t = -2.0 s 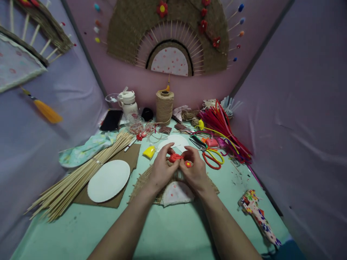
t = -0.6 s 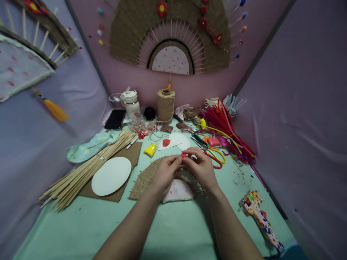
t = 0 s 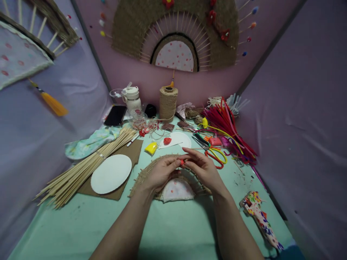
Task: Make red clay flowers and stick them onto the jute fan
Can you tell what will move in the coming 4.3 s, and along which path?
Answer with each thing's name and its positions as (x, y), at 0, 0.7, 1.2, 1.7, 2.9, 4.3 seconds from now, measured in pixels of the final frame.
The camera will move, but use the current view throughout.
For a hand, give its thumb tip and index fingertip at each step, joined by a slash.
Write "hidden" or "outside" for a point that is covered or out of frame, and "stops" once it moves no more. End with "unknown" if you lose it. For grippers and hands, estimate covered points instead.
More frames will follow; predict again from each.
small red clay piece: (182, 163) (181, 162) (181, 164) (176, 160) (172, 163) (177, 150)
left hand: (185, 160)/(189, 160) (183, 161)/(185, 161) (183, 163)/(181, 164) (177, 160)/(176, 157) (174, 158)/(172, 156) (161, 148)/(171, 146)
right hand: (185, 162)/(182, 149) (184, 161)/(183, 148) (185, 161)/(181, 149) (170, 136)/(168, 132) (170, 138)/(169, 137) (181, 155)/(177, 148)

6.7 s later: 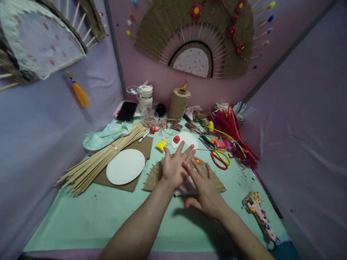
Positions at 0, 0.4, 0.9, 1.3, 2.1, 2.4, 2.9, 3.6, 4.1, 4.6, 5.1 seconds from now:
small red clay piece: hidden (185, 164) hidden hidden (183, 170) (180, 168) hidden hidden (182, 169) (196, 166) (209, 163)
left hand: (166, 146)/(185, 141) (167, 146)/(187, 142) (169, 147)/(190, 144) (169, 147)/(189, 144) (171, 147)/(189, 145) (170, 147)/(188, 144) (167, 146)/(187, 142) (168, 147)/(188, 144) (173, 147)/(193, 145) (180, 148)/(198, 149) (199, 162)/(199, 160)
right hand: (180, 210)/(184, 165) (181, 209)/(185, 164) (185, 204)/(188, 161) (186, 204)/(188, 160) (190, 197)/(194, 159) (185, 206)/(190, 163) (182, 210)/(184, 166) (180, 207)/(182, 165) (197, 177)/(197, 167) (191, 175)/(188, 166) (214, 164)/(216, 157)

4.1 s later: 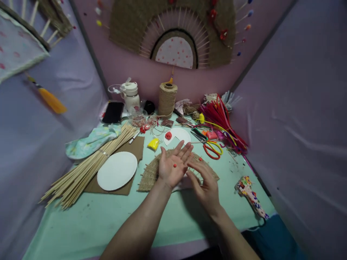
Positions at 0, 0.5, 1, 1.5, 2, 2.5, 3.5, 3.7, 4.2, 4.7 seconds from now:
small red clay piece: (175, 165) (189, 160) (202, 156) (198, 155) (198, 156) (199, 156) stops
left hand: (164, 144)/(184, 141) (171, 145)/(189, 144) (191, 156)/(192, 155) (198, 169)/(196, 162) stops
right hand: (190, 172)/(189, 163) (184, 170)/(180, 162) (207, 156)/(208, 149) (200, 156)/(200, 147) (200, 157)/(201, 147) (200, 158)/(200, 147) (202, 161)/(199, 152) (201, 161)/(199, 153) (205, 160)/(204, 152) (201, 162)/(199, 155)

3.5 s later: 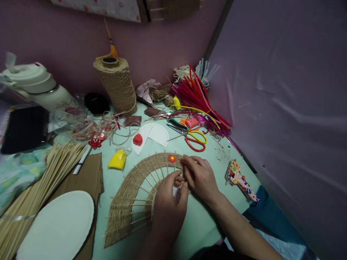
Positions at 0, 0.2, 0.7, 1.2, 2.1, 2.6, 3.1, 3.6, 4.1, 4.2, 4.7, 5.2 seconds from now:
red clay lump: (138, 139) (138, 139) (138, 139) (138, 139) (138, 139) (138, 139) (138, 141) (138, 144) (146, 164) (153, 164) (160, 171) (163, 175)
left hand: (185, 183)/(183, 174) (185, 183)/(183, 173) (183, 184)/(181, 173) (183, 183)/(183, 173) (183, 183)/(181, 173) (182, 181)/(182, 174) (161, 175)/(163, 171) (147, 173)/(146, 167) (148, 174)/(143, 161) (156, 173)/(150, 159) (165, 175)/(155, 158) (164, 178)/(165, 165)
right hand: (186, 166)/(181, 156) (185, 167)/(180, 157) (190, 165)/(187, 156) (186, 168)/(181, 160) (193, 166)/(189, 159) (194, 162)/(192, 154) (137, 147)/(139, 140) (139, 144)/(139, 145) (158, 175)/(156, 161) (165, 170)/(161, 157) (170, 170)/(165, 156) (171, 170)/(169, 156)

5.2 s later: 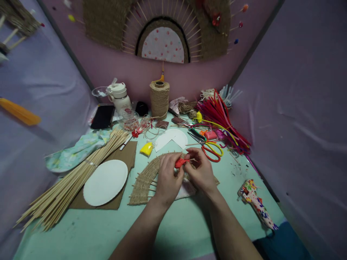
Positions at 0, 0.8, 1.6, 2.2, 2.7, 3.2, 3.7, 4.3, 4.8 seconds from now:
red clay lump: (179, 163) (178, 161) (167, 136) (163, 141) stops
small red clay piece: hidden hidden (210, 146) (175, 173) (177, 170) (176, 169) (176, 169) (179, 169) (181, 172)
left hand: (180, 165)/(183, 154) (179, 159)/(183, 156) (168, 137)/(168, 136) (156, 148)/(178, 143) (175, 163)/(177, 160) (175, 167)/(173, 158) (176, 169)/(171, 157) (179, 169)/(175, 166) (180, 171)/(177, 163)
right hand: (186, 162)/(186, 151) (193, 154)/(192, 152) (214, 146)/(214, 143) (176, 173)/(173, 172) (181, 168)/(178, 160) (183, 169)/(178, 158) (180, 170)/(179, 162) (181, 171)/(182, 159) (184, 173)/(182, 160)

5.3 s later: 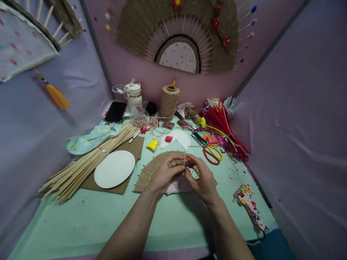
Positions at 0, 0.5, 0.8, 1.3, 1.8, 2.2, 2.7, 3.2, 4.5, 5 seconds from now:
small red clay piece: (185, 167) (178, 165) hidden hidden hidden (170, 160) (167, 163) hidden (168, 170) (169, 171)
left hand: (187, 167)/(183, 159) (180, 159)/(180, 157) (174, 154)/(174, 157) (172, 154)/(171, 156) (172, 154)/(171, 155) (170, 158)/(171, 154) (163, 150)/(172, 146) (146, 150)/(167, 142) (150, 150)/(170, 143) (151, 151)/(172, 144)
right hand: (187, 168)/(186, 155) (187, 138)/(187, 132) (170, 138)/(170, 133) (168, 140)/(170, 139) (173, 136)/(168, 134) (176, 134)/(173, 133) (180, 163)/(180, 149) (157, 211)/(160, 166) (165, 226)/(168, 171) (165, 232)/(165, 175)

